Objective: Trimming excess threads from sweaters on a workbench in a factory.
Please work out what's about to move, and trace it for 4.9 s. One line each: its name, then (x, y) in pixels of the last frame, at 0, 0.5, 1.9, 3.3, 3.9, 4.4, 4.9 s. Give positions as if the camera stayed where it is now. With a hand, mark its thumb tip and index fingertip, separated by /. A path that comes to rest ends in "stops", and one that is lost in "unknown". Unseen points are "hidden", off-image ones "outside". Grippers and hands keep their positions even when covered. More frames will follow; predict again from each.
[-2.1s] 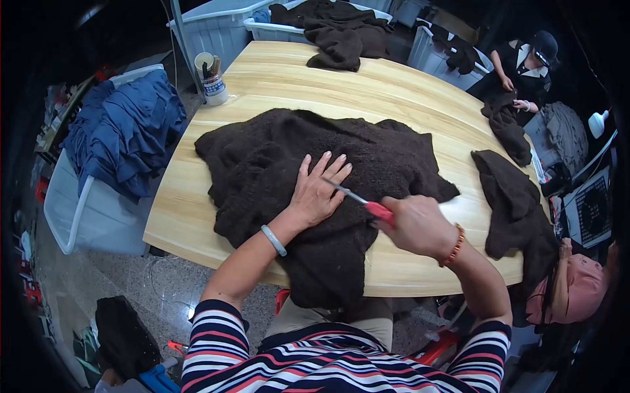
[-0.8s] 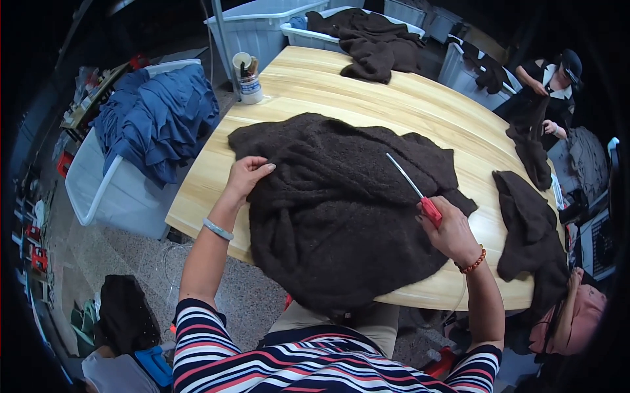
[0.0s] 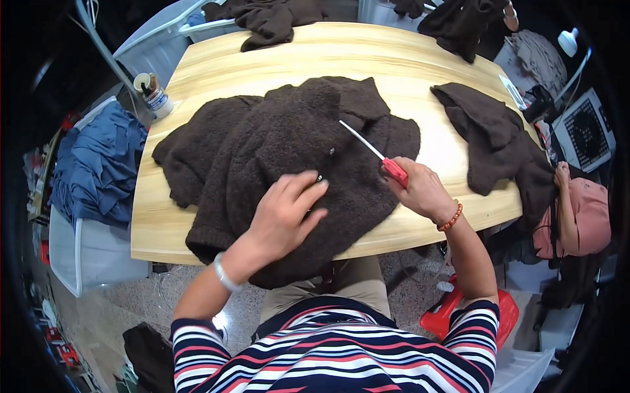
red-handled tool with long metal tip: (389, 165) (381, 196) (379, 227) (362, 253) (360, 269) (433, 226) (481, 190)
dark brown buttoned sweater: (300, 172) (316, 167) (313, 170) (304, 178) (303, 172) (336, 192) (476, 99)
left hand: (318, 214)/(324, 185) (318, 155)/(322, 148) (306, 216)/(313, 204) (295, 234)/(294, 221) (238, 224)/(223, 198) (328, 366)/(343, 366) (411, 251)/(417, 243)
right hand: (388, 180)/(392, 172) (383, 209)/(392, 204) (381, 240)/(386, 231) (365, 263)/(371, 255) (365, 281)/(370, 270) (322, 259)/(309, 241) (516, 117)/(520, 111)

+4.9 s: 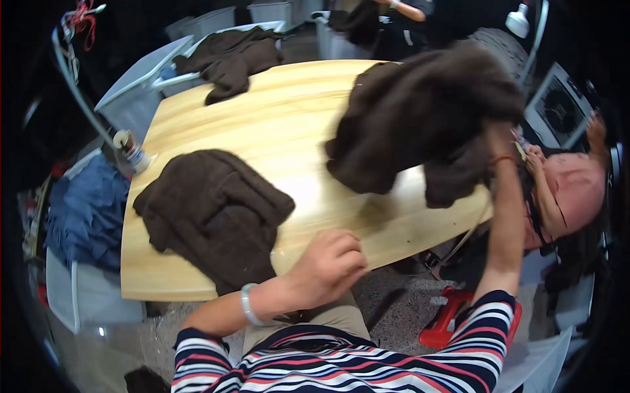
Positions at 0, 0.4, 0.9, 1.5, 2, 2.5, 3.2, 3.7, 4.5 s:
red-handled tool with long metal tip: (449, 203) (476, 176) (387, 214) (393, 238) (428, 168) (434, 182) (367, 207) (339, 222) (340, 175)
dark brown buttoned sweater: (418, 113) (468, 170) stops
dark brown buttoned sweater: (217, 211) (215, 204) (249, 208) (298, 204) (305, 195) (343, 195) (297, 197) (315, 181) (324, 168)
left hand: (360, 272)/(362, 264) (265, 239)/(250, 212) (318, 247)/(313, 219) (203, 247)/(210, 231) (180, 152)/(180, 156) (259, 192)/(269, 175) (230, 210)/(219, 173) (262, 112)/(268, 93) (270, 264)/(284, 247)
right hand: (481, 122)/(486, 114) (469, 182)/(476, 168) (377, 237)/(383, 210) (395, 255)/(389, 231) (430, 188)/(423, 170) (423, 199)/(433, 187) (358, 228)/(369, 213) (343, 235)/(345, 225) (348, 187)/(344, 166)

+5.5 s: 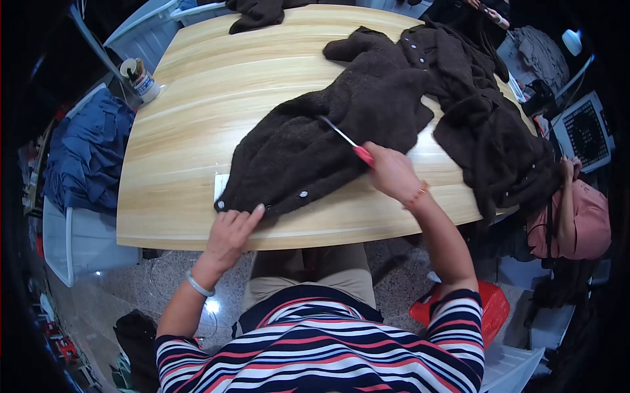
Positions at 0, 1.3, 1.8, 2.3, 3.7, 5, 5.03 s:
red-handled tool with long metal tip: (360, 152) (356, 244) (346, 240) (326, 240) (380, 261) (370, 90) (372, 83)
dark brown buttoned sweater: (330, 133) (336, 150) (331, 150) (328, 152) (338, 139) (371, 168) (364, 168)
left hand: (247, 230)/(263, 208) (329, 256)/(340, 224) (328, 259)/(336, 227) (284, 236)/(281, 211) (318, 226)/(321, 217) (302, 205)/(316, 190) (294, 192)/(307, 179)
right hand: (376, 169)/(369, 155) (364, 256)/(373, 244) (352, 250)/(354, 237) (329, 249)/(336, 237) (388, 272)/(395, 261) (376, 102)/(380, 91) (378, 98)/(381, 87)

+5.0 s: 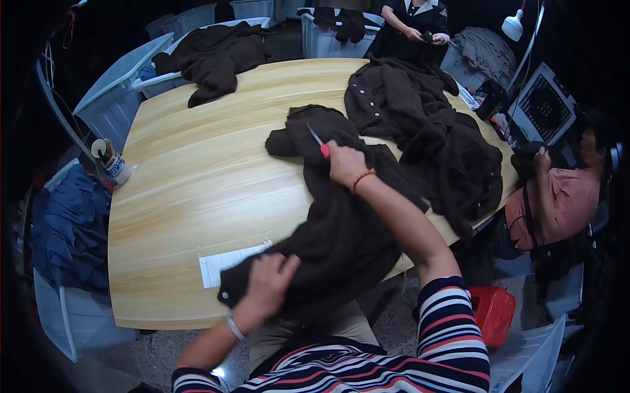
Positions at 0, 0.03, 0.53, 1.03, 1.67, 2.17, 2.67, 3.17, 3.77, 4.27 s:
red-handled tool with long metal tip: (325, 149) (326, 142) (423, 182) (372, 210) (407, 196) (411, 233) (343, 289) (345, 300) (351, 300) (359, 257)
dark brown buttoned sweater: (340, 226) (334, 227) (292, 209) (291, 229) (297, 234) (304, 236) (303, 236) (304, 238) (301, 237) (302, 230)
left hand: (284, 274)/(294, 259) (274, 265)/(283, 251) (215, 280)/(217, 269) (253, 213)/(223, 192) (291, 305)/(279, 277) (363, 256)/(357, 225) (362, 258)/(358, 225) (363, 259)/(357, 227) (291, 258)/(284, 233) (303, 235)/(300, 211)
right hand: (333, 160)/(335, 148) (334, 156)/(335, 144) (421, 200)/(417, 177) (370, 224)/(370, 204) (402, 208)/(406, 196) (407, 244)/(408, 225) (356, 291)/(360, 276) (357, 301)/(359, 287) (359, 308)/(359, 291) (363, 272)/(368, 258)

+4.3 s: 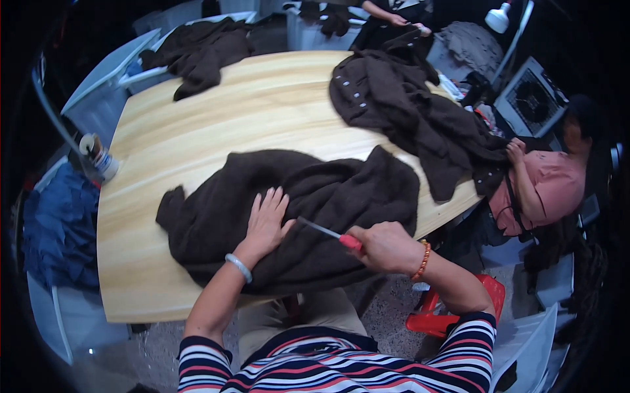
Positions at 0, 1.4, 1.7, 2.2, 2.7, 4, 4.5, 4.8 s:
red-handled tool with long metal tip: (346, 240) (454, 144) (414, 113) (354, 153) (346, 216) (297, 227) (399, 203) (379, 217)
dark brown buttoned sweater: (290, 216) (466, 151) (460, 156) stops
dark brown buttoned sweater: (382, 93) (382, 93) (382, 95) (350, 108) (288, 167) (284, 188) (291, 192) (289, 194)
left hand: (291, 222)/(288, 197) (305, 250)/(310, 219) (306, 259)/(301, 224) (306, 260)/(297, 216) (251, 245)/(255, 222) (288, 278)/(282, 247) (299, 253)/(291, 224) (342, 240)/(336, 208)
right hand: (350, 255)/(355, 241) (453, 152)/(456, 149) (413, 123)/(415, 121) (361, 164)/(359, 161) (346, 231)/(343, 219) (311, 227)/(305, 209) (396, 214)/(397, 201) (382, 226)/(376, 210)

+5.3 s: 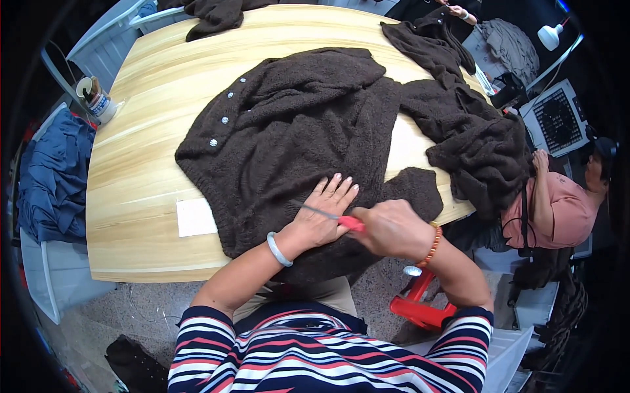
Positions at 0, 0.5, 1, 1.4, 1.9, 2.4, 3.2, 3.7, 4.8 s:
red-handled tool with long metal tip: (346, 222) (365, 207) (349, 203) (349, 223) (331, 227) (349, 248) (326, 203) (312, 199) (289, 148)
left hand: (351, 223)/(354, 187) (354, 223)/(357, 186) (342, 216)/(346, 192) (282, 189)/(278, 181) (277, 182)/(280, 187) (285, 192)/(289, 182) (255, 177)/(251, 156) (255, 179)/(257, 152) (247, 122)/(246, 119)
right hand: (355, 231)/(366, 223) (373, 215)/(383, 212) (355, 214)/(359, 205) (358, 232)/(365, 225) (338, 236)/(348, 227) (354, 254)/(362, 245) (328, 214)/(335, 204) (317, 215)/(329, 202) (292, 159)/(306, 158)

